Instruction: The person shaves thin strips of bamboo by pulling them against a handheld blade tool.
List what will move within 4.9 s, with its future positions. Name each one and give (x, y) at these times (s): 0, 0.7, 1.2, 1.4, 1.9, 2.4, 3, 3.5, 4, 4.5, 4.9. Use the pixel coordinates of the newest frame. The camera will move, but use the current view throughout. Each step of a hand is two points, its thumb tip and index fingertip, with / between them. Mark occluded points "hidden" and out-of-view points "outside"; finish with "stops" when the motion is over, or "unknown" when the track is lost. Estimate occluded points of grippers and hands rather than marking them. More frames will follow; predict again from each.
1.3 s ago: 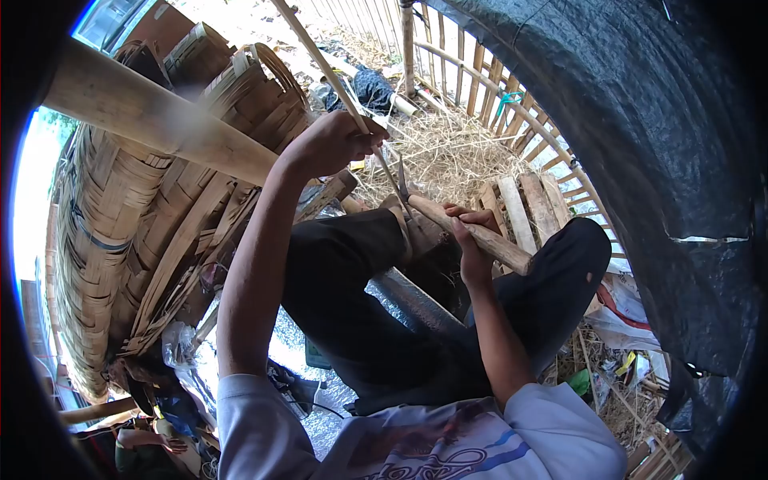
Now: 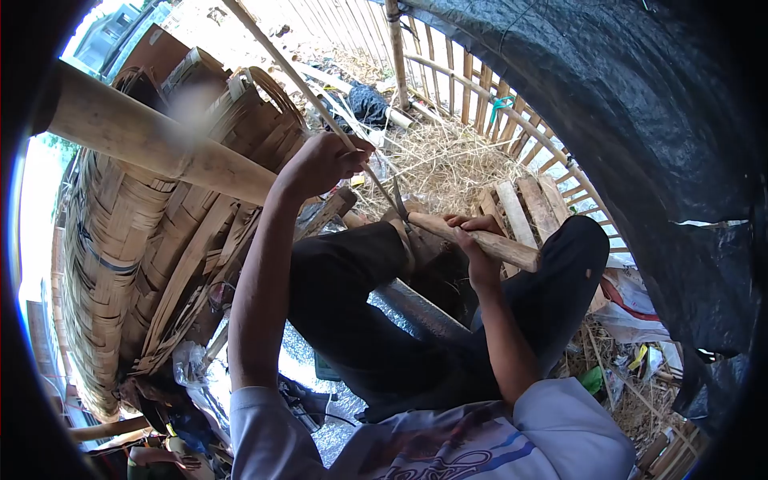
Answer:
long thin bamboo strip: (332, 125) (346, 113) (349, 118) (349, 118) (342, 119) (334, 113) (330, 111) (349, 108) (352, 103) (348, 75) (367, 76)
knife with long wooden handle: (458, 235) (454, 237) (452, 237) (448, 245) (439, 252) (437, 252) (453, 235) (465, 232) (493, 244) (517, 243) (514, 246)
left hand: (364, 154)/(368, 152) (373, 147)/(359, 157) (375, 147)/(359, 156) (371, 147)/(356, 153) (367, 150)/(352, 155) (363, 149)/(351, 154) (353, 148)/(352, 147) (375, 140)/(364, 142) (381, 135)/(370, 140) (362, 90)/(361, 98) (379, 98)/(382, 99)
right hand: (458, 233)/(465, 228) (452, 235)/(461, 233) (449, 236)/(456, 233) (439, 240)/(443, 238) (434, 243)/(439, 241) (432, 245)/(438, 242) (459, 231)/(469, 226) (472, 227)/(481, 225) (497, 220)/(505, 222) (510, 215)/(528, 216) (510, 223)/(525, 223)

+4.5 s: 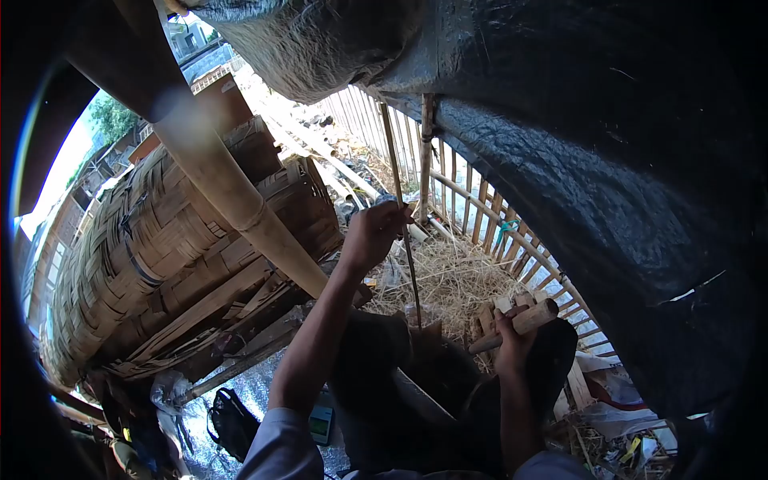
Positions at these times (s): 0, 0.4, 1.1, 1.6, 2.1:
long thin bamboo strip: (400, 200) (411, 203) (436, 206) (451, 226) (450, 222)
knife with long wooden handle: (502, 335) (500, 338) (515, 349) stops
left hand: (408, 214)/(405, 218) (417, 221)/(418, 221) (438, 247)/(432, 248) (463, 243)/(471, 228) (470, 260)/(489, 233)
right hand: (498, 314)/(512, 315) (498, 320)/(510, 320) (513, 331)/(525, 332) (516, 333)/(528, 333) (512, 330)/(530, 314)

